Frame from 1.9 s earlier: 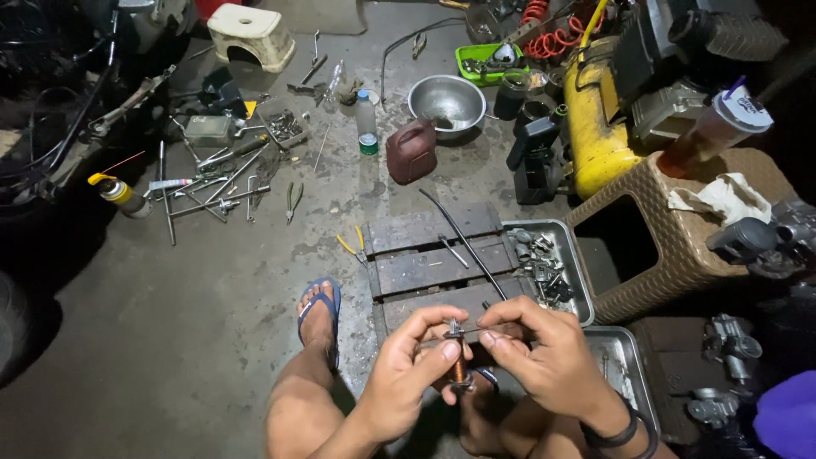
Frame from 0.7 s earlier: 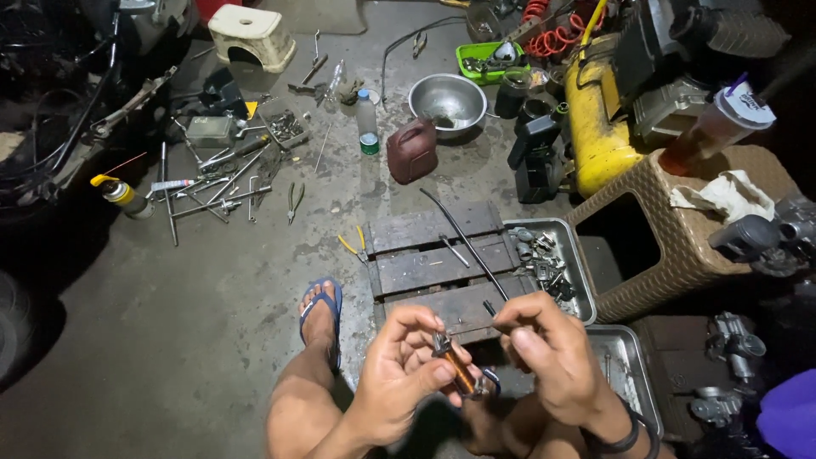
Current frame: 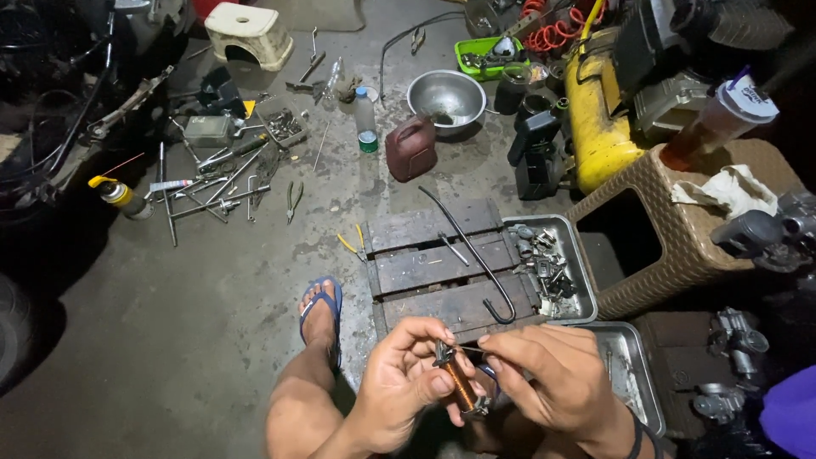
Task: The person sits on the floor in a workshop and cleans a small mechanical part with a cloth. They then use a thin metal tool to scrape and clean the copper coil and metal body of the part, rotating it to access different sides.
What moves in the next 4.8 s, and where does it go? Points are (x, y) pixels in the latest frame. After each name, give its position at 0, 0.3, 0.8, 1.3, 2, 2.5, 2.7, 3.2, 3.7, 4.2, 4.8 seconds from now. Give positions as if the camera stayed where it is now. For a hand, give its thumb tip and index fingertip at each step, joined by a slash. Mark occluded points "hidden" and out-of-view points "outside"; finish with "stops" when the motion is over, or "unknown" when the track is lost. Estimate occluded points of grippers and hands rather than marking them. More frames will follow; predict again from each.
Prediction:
copper coil with metal ends: (460, 380) (462, 380) (457, 370) (460, 373) (458, 370) (458, 368) (459, 369) (460, 369) (452, 351) (457, 356) (459, 360)
thin metal scraping tool: (474, 349) (474, 346) (481, 332) (472, 343) (471, 337) (475, 335) (471, 339) (473, 329) (507, 321) (481, 329) (469, 336)
left hand: (447, 382)/(449, 341) (449, 377)/(451, 340) (447, 368)/(453, 325) (450, 372)/(451, 335) (448, 369)/(450, 332) (447, 368)/(453, 328) (450, 369)/(450, 331) (450, 369)/(454, 330) (444, 350)/(441, 307) (449, 354)/(443, 322) (451, 359)/(451, 323)
right hand: (491, 359)/(484, 341) (492, 358)/(484, 338) (500, 352)/(496, 331) (488, 356)/(483, 336) (489, 356)/(483, 332) (495, 355)/(489, 332) (490, 357)/(483, 336) (492, 351)/(486, 328) (519, 329)/(512, 318) (493, 337)/(488, 326) (486, 344)/(477, 329)

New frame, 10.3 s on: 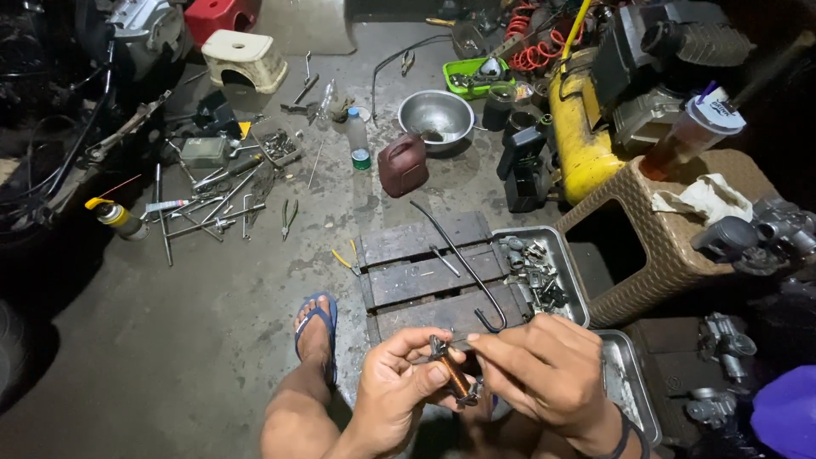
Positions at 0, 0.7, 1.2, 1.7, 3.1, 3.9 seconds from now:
copper coil with metal ends: (453, 372) (453, 372) (453, 375) (453, 374) (459, 400) (458, 341)
thin metal scraping tool: (463, 344) (466, 343) (464, 350) (500, 325) (481, 365) hidden
left hand: (446, 370)/(448, 337) (447, 370)/(449, 336) (445, 373)/(450, 338) (445, 369)/(448, 323) (456, 388)/(459, 372) (460, 388)/(443, 326)
right hand: (479, 348)/(471, 335) (481, 351)/(474, 335) (480, 356)/(475, 341) (514, 338)/(509, 330) (482, 370)/(485, 363) (490, 341)/(490, 338)

